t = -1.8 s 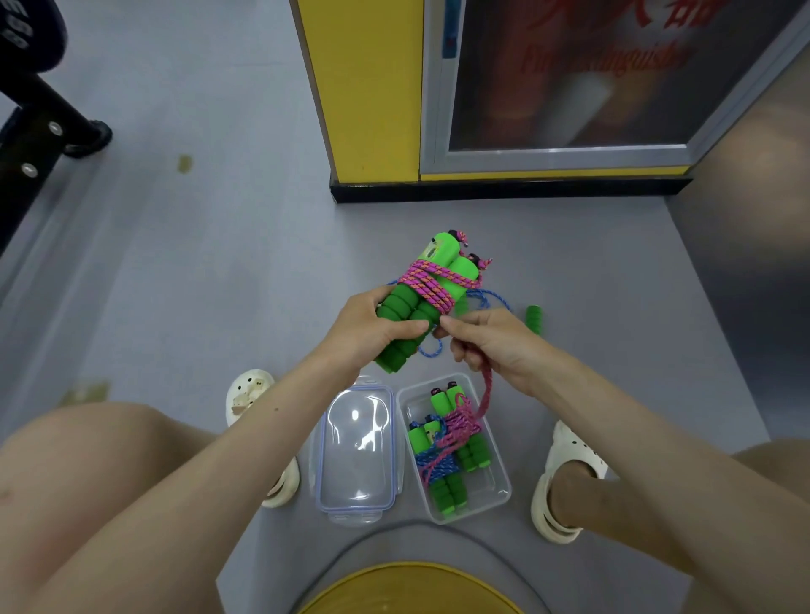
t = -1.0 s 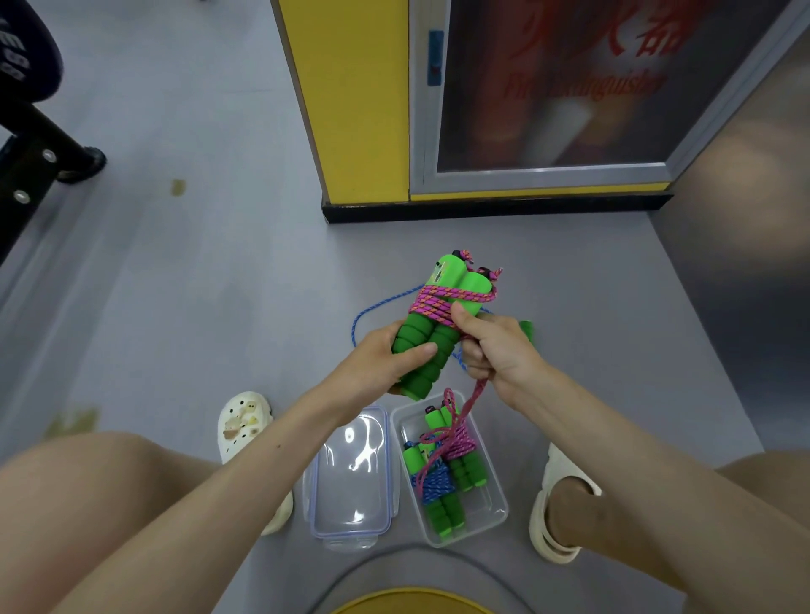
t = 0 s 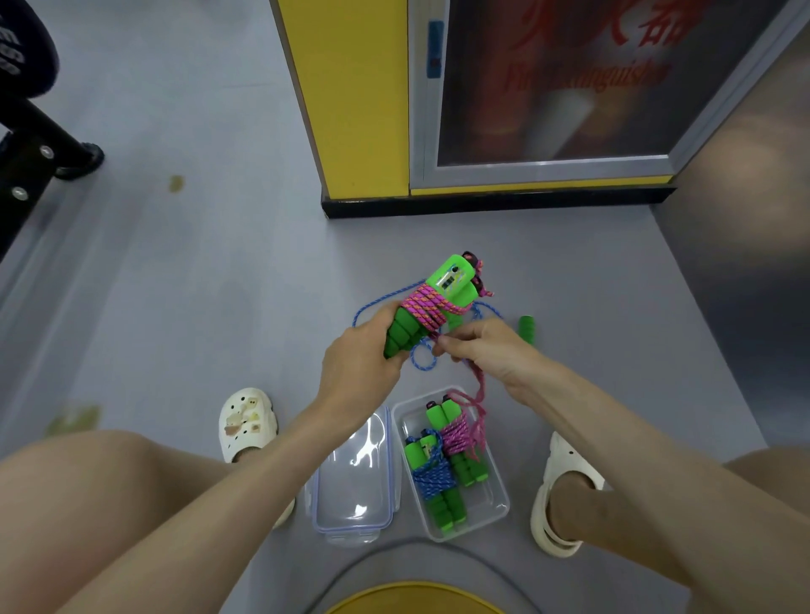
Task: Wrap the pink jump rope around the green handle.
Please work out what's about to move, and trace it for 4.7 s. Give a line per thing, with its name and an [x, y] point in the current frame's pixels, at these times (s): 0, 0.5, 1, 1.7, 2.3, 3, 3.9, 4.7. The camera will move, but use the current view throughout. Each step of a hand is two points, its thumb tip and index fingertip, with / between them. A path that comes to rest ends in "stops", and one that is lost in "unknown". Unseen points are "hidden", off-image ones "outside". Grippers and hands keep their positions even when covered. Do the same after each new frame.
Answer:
pink jump rope with green handles: [429, 306] [429, 312] [445, 309] [410, 306] [415, 306] [430, 305] [417, 316] [375, 301]
left hand: [406, 340]/[404, 292] [380, 375]/[390, 317] [437, 357]/[425, 300] [410, 333]/[400, 305] [406, 328]/[392, 288] [405, 356]/[401, 292] [434, 338]/[426, 331] [394, 327]/[368, 307]
right hand: [437, 339]/[434, 351] [431, 345]/[416, 357] [435, 306]/[431, 333] [425, 346]/[422, 351] [423, 347]/[422, 359] [436, 331]/[425, 349] [429, 314]/[436, 352] [450, 387]/[440, 379]

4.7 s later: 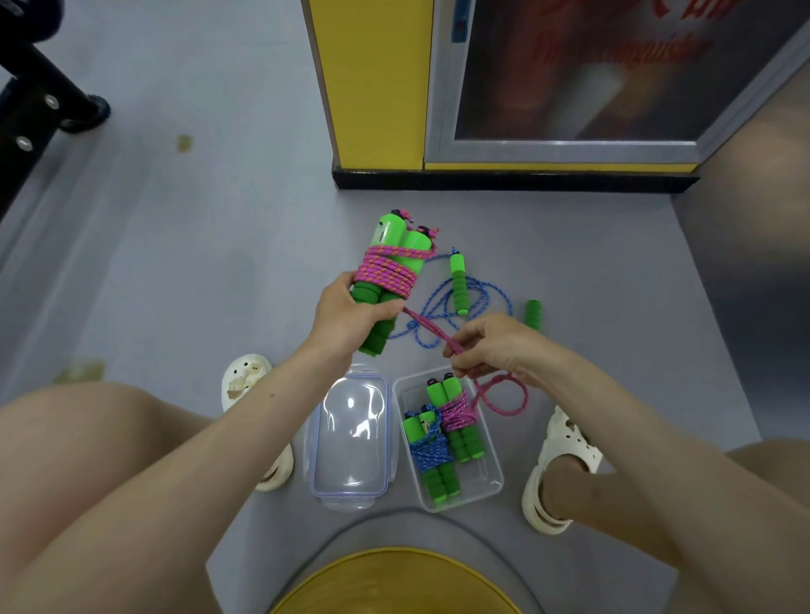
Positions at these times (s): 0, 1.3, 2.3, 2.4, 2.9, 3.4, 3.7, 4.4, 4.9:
pink jump rope with green handles: [386, 275] [408, 272] [329, 266] [330, 267] [335, 271] [420, 294] [418, 295] [429, 291] [437, 293]
left hand: [404, 302]/[379, 281] [425, 300]/[409, 281] [358, 287]/[327, 276] [356, 288]/[326, 278] [361, 290]/[330, 278] [433, 324]/[420, 306] [432, 326]/[414, 298] [425, 342]/[416, 276] [388, 327]/[400, 292]
right hand: [456, 366]/[447, 357] [491, 327]/[476, 329] [493, 308]/[505, 311] [495, 309]/[504, 318] [504, 310]/[489, 314] [443, 331]/[428, 315] [434, 330]/[431, 334] [448, 321]/[437, 338] [430, 326]/[421, 339]

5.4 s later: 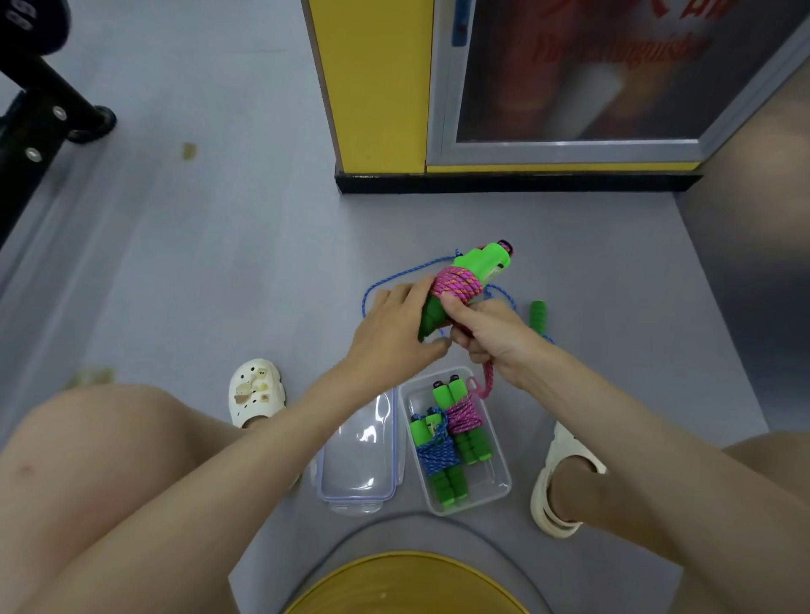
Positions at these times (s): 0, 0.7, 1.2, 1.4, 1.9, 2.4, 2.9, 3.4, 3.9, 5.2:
pink jump rope with green handles: [458, 286] [435, 296] [434, 303] [434, 303] [447, 316] [432, 328] [424, 318] [450, 319] [434, 327] [442, 308]
left hand: [450, 340]/[436, 279] [445, 330]/[413, 305] [414, 320]/[402, 294] [383, 340]/[398, 307] [425, 347]/[414, 313] [439, 352]/[428, 330] [411, 342]/[402, 304] [416, 347]/[425, 310] [443, 344]/[434, 318] [456, 337]/[437, 283]
right hand: [440, 292]/[452, 325] [441, 322]/[441, 354] [439, 330]/[429, 358] [430, 311]/[418, 349] [453, 289]/[438, 344] [449, 306]/[452, 347] [447, 322]/[438, 359] [455, 289]/[448, 345] [450, 302]/[467, 345] [446, 288]/[480, 327]

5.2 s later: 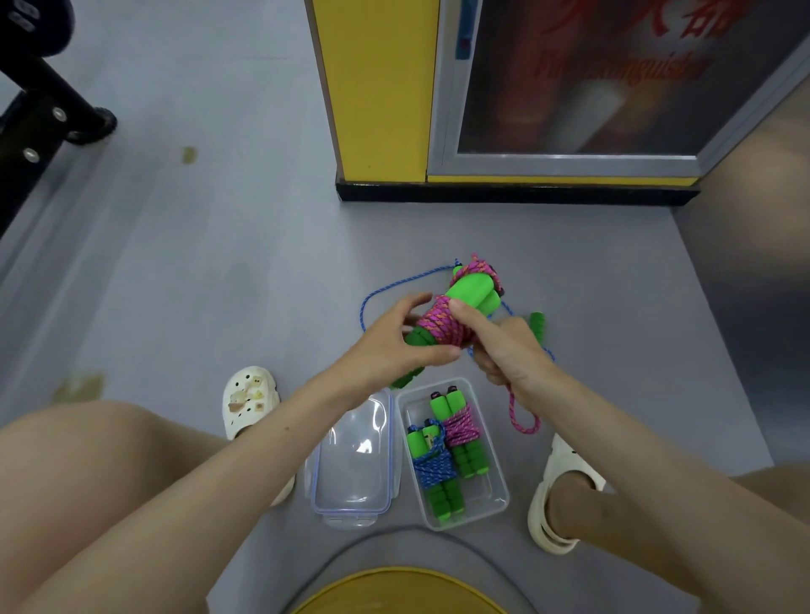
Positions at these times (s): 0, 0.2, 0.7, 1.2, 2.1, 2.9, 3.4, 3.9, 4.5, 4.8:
pink jump rope with green handles: [444, 322] [434, 332] [435, 328] [438, 321] [428, 318] [423, 331] [430, 332] [428, 341] [423, 342] [422, 336]
left hand: [458, 351]/[439, 296] [441, 360]/[434, 313] [412, 352]/[408, 295] [461, 340]/[438, 316] [447, 353]/[421, 323] [430, 313]/[424, 333] [428, 319]/[429, 327] [432, 334]/[423, 329] [425, 326]/[412, 332] [423, 318]/[410, 327]
right hand: [448, 302]/[483, 342] [438, 311]/[450, 357] [437, 312]/[428, 364] [452, 307]/[477, 335] [453, 316]/[452, 315] [444, 320]/[437, 319] [435, 327]/[434, 314] [433, 335]/[434, 326] [435, 338]/[431, 328] [446, 317]/[435, 324]

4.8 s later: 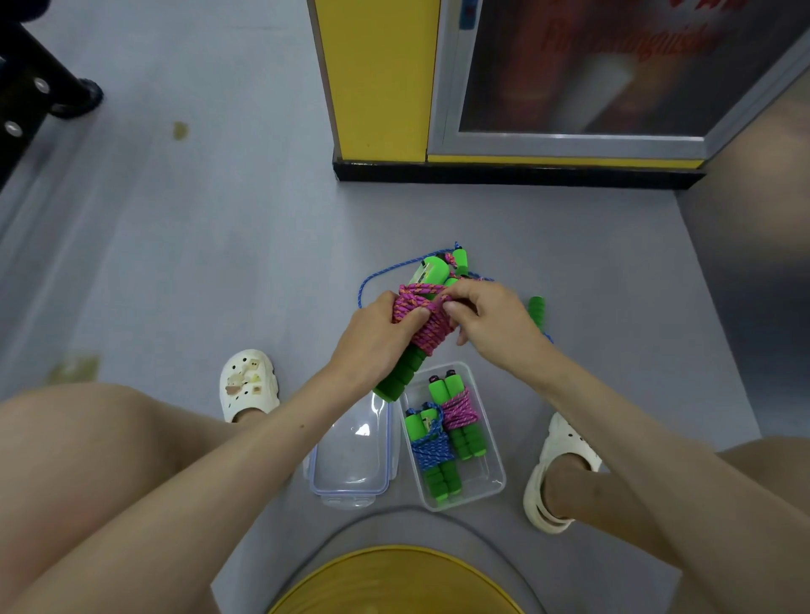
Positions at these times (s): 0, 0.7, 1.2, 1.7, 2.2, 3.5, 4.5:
pink jump rope with green handles: [423, 319] [413, 313] [418, 324] [417, 324] [415, 335] [425, 321] [419, 298]
left hand: [424, 301]/[410, 310] [423, 299]/[401, 311] [432, 300]/[406, 322] [431, 297]/[406, 325] [437, 316]/[404, 339] [445, 313]/[429, 333] [414, 281]/[423, 293]
right hand: [448, 301]/[436, 307] [434, 314]/[427, 299] [431, 310]/[428, 308] [429, 312]/[427, 315] [429, 342]/[429, 335] [459, 316]/[466, 331] [439, 295]/[446, 325]

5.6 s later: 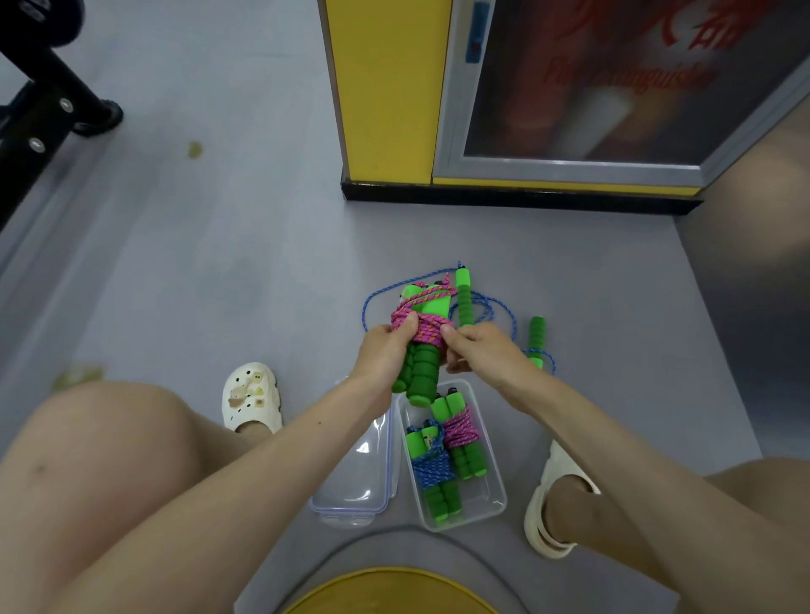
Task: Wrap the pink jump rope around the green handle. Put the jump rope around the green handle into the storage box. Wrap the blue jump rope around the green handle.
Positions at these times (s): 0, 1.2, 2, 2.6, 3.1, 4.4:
pink jump rope with green handles: [424, 333] [457, 463] [470, 457] stops
blue jump rope with green handles: [468, 309] [468, 309] [468, 309] [468, 309] [468, 309] [509, 289]
left hand: [418, 314]/[423, 336] [466, 464]/[457, 455] [482, 460]/[453, 455] [475, 484]/[464, 420] [472, 475]/[450, 420] [462, 308]/[461, 302]
right hand: [442, 324]/[442, 363] [485, 461]/[487, 466] [488, 463]/[488, 464] [480, 465]/[480, 471] [494, 445]/[493, 446] [518, 365]/[521, 355]

